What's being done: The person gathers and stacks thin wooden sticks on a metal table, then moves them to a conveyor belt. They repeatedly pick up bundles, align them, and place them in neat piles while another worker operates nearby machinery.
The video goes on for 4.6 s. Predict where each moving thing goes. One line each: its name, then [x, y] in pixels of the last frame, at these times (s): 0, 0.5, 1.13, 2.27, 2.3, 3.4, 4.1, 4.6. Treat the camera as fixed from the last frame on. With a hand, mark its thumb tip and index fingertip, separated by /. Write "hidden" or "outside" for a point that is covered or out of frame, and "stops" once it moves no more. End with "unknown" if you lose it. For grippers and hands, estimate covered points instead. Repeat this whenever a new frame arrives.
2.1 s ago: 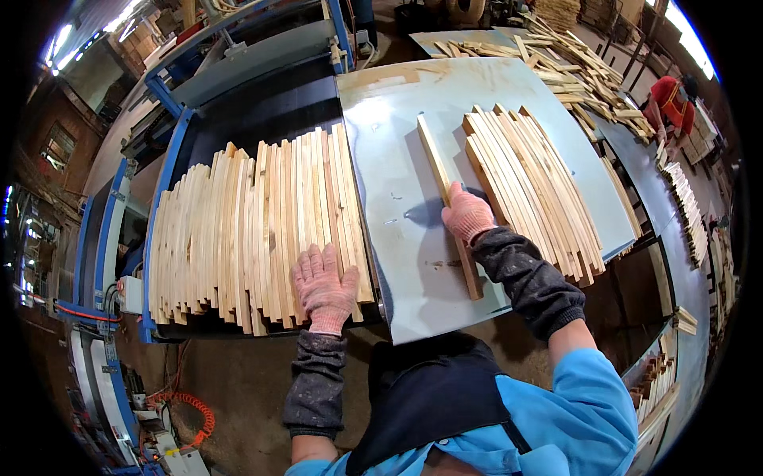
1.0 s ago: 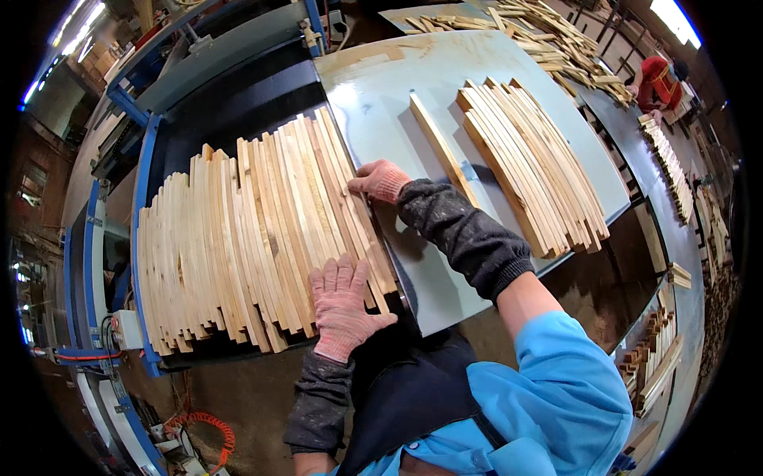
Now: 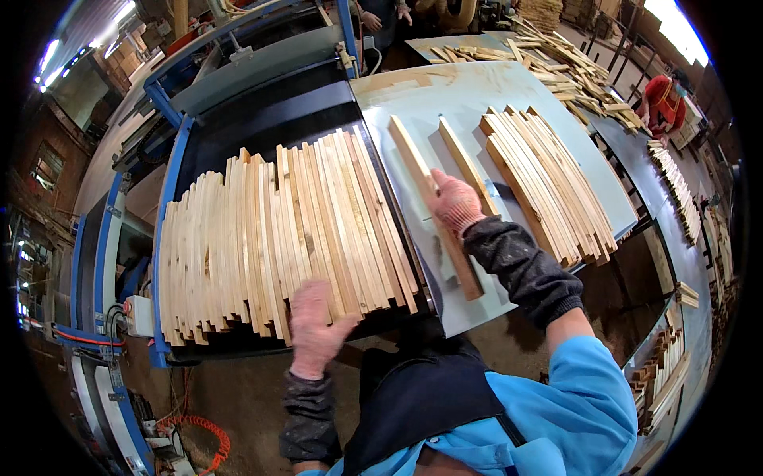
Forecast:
single wooden stick: [467, 165] [467, 165] [467, 165] [467, 165] [467, 165] [457, 236] [513, 224] [513, 224]
single wooden stick: [436, 205] [441, 188] [443, 186] [447, 258] [447, 258] [447, 258] [446, 258] [427, 257]
bundle of wooden sticks: [551, 181] [551, 181] [551, 181] [551, 181] [551, 181] [551, 181] [551, 181] [521, 207]
left hand: [354, 318]/[326, 281] [206, 323]/[181, 315] [148, 315]/[124, 310] [243, 372]/[240, 354] [256, 370]/[254, 351] [462, 248]/[441, 214] [446, 263]/[414, 230] [432, 270]/[418, 265]
right hand: [430, 189]/[435, 182] [431, 199]/[435, 170] [405, 195]/[412, 202] [385, 330]/[389, 302] [391, 339]/[394, 310] [540, 345]/[525, 323] [596, 262]/[584, 243] [555, 175]/[556, 181]

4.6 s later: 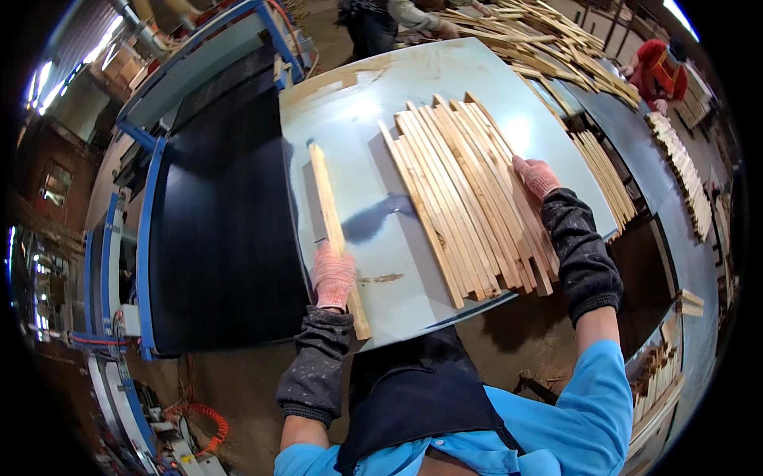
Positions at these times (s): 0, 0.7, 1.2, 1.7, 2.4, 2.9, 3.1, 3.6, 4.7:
single wooden stick: [337, 242] [417, 213] [409, 223] [305, 432] [399, 468] outside outside outside [706, 268]
bundle of wooden sticks: [475, 196] [465, 204] [467, 201] [329, 206] [306, 214] [306, 214] [306, 214] [306, 214] hidden
left hand: [346, 255]/[337, 249] [434, 237]/[423, 217] [426, 244]/[411, 216] [370, 448]/[345, 428] [446, 456]/[431, 444] outside outside outside [710, 304]/[697, 300]
right hand: [515, 162]/[523, 168] [504, 172]/[515, 181] [496, 183]/[501, 181] [377, 178]/[398, 182] [424, 219]/[409, 193] [502, 436]/[470, 430] outside outside [656, 361]/[656, 344]

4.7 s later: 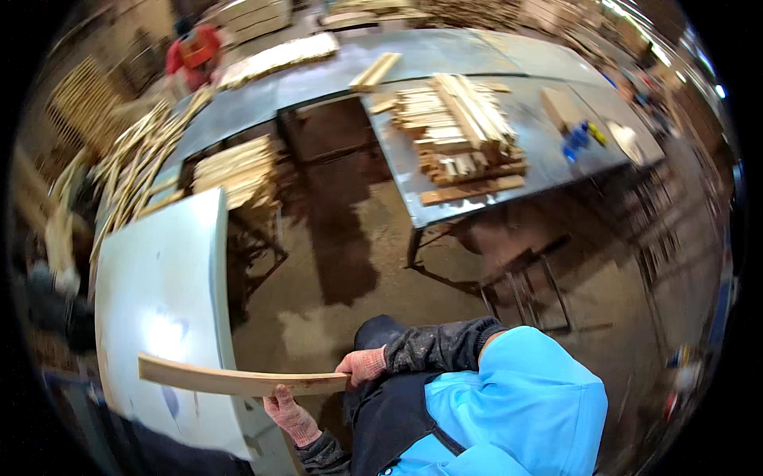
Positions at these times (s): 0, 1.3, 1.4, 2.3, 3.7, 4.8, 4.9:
single wooden stick: [242, 382] [467, 218] [473, 212] [495, 197] hidden hidden hidden
small bunch of wooden sticks: [376, 71] [376, 71] [376, 71] [376, 71] [376, 71] [331, 74] [317, 75]
left hand: [277, 385]/[280, 379] [312, 248]/[316, 248] [319, 234]/[321, 233] [366, 183]/[365, 186] [286, 126]/[289, 132] [294, 120]/[296, 130] [293, 122]/[296, 132]
right hand: [356, 389]/[338, 385] [427, 237]/[426, 239] [432, 229]/[432, 232] [447, 213]/[472, 223] [371, 84]/[387, 84] [335, 75]/[340, 67] [322, 78]/[323, 71]

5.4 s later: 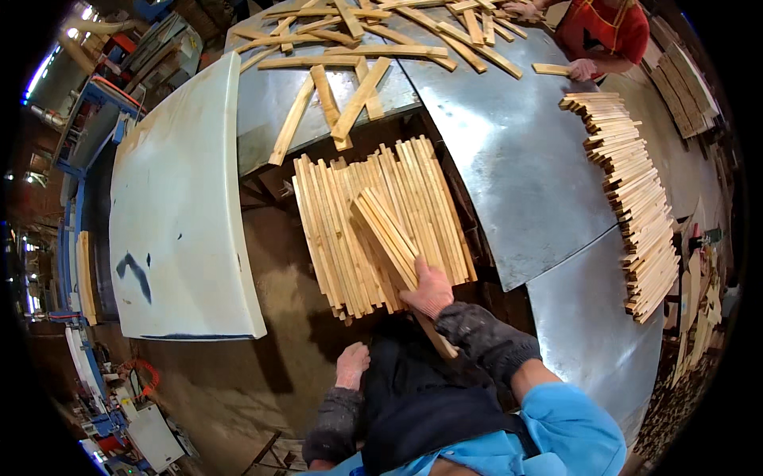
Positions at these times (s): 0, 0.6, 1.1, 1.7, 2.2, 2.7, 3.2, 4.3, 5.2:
small bunch of wooden sticks: [403, 268] [366, 239] hidden hidden hidden hidden hidden hidden hidden
left hand: [365, 349]/[364, 353] [355, 378]/[358, 378] [385, 339]/[382, 333] [557, 309]/[548, 305] [617, 250]/[611, 229] [614, 241]/[609, 229] [616, 246]/[619, 226] [610, 264]/[607, 243] [638, 315]/[628, 319]
right hand: [405, 295]/[423, 257] [355, 268]/[371, 237] [425, 337]/[430, 319] [571, 340]/[569, 337] [623, 331]/[623, 334] [641, 311]/[640, 314] [650, 299]/[651, 307] [633, 298]/[628, 307] [651, 243]/[651, 237]

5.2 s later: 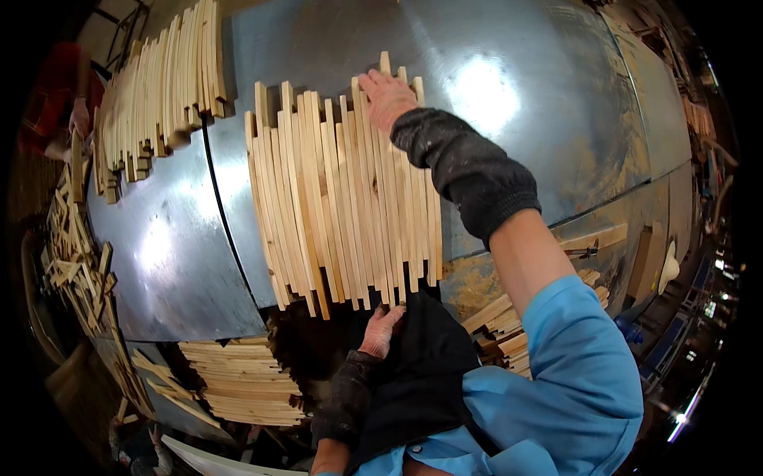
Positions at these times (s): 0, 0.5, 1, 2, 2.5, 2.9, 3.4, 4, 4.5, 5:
wide bundle of wooden sticks: [346, 196] [345, 202] [355, 213] [377, 215] [378, 226] [380, 221] [383, 250] [385, 260] stops
small bunch of curved wooden sticks: hidden hidden hidden [324, 231] [324, 231] [324, 231] [324, 231] [304, 235] [295, 229] [316, 270]
left hand: [401, 308]/[400, 302] [404, 312]/[403, 310] [412, 324]/[408, 319] [371, 351]/[362, 346] [391, 331]/[384, 318] [388, 331]/[382, 317] [407, 355]/[405, 343] [349, 334]/[308, 324] [344, 335]/[310, 314] [344, 370]/[337, 342]
right hand: [369, 101]/[365, 78] [371, 108]/[369, 94] [384, 134]/[377, 113] [366, 119]/[360, 103] [372, 119]/[360, 101] [376, 114]/[360, 92] [376, 123]/[370, 82] [383, 341]/[387, 322] [379, 349]/[387, 321] [349, 388]/[356, 351]

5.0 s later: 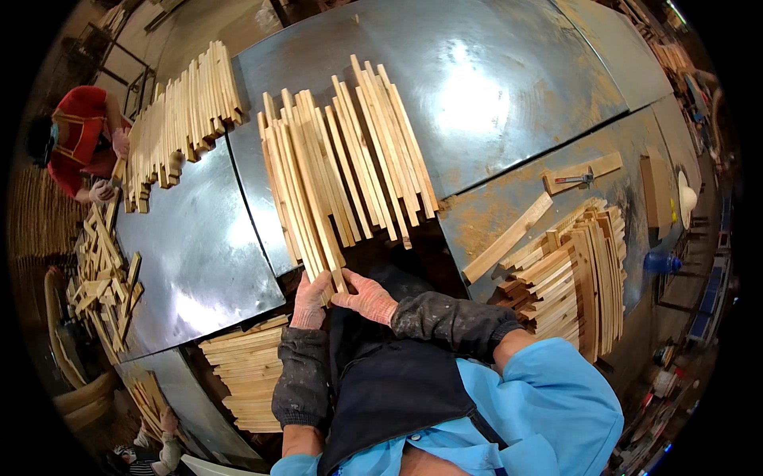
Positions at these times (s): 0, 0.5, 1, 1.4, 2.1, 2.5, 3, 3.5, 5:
wide bundle of wooden sticks: [355, 161] [355, 161] [355, 161] [355, 161] [355, 161] [355, 161] [355, 161] [355, 161] [384, 135]
small bunch of curved wooden sticks: [303, 202] [268, 217] [269, 269] [268, 259] [256, 281] [246, 285] [229, 266] [219, 264] [219, 264]
left hand: [326, 274]/[323, 262] [314, 288]/[303, 272] [323, 295]/[308, 296] [329, 292]/[295, 290] [314, 311]/[293, 318] [299, 320]/[284, 318] [280, 309]/[257, 307] [276, 277]/[252, 267] [342, 181]/[325, 166]
right hand: [334, 299]/[341, 268] [322, 318]/[323, 277] [315, 292]/[315, 291] [289, 292]/[287, 281] [299, 309]/[295, 305] [344, 305]/[347, 291] [384, 293]/[374, 285] [378, 290]/[373, 283] [450, 147]/[461, 139]

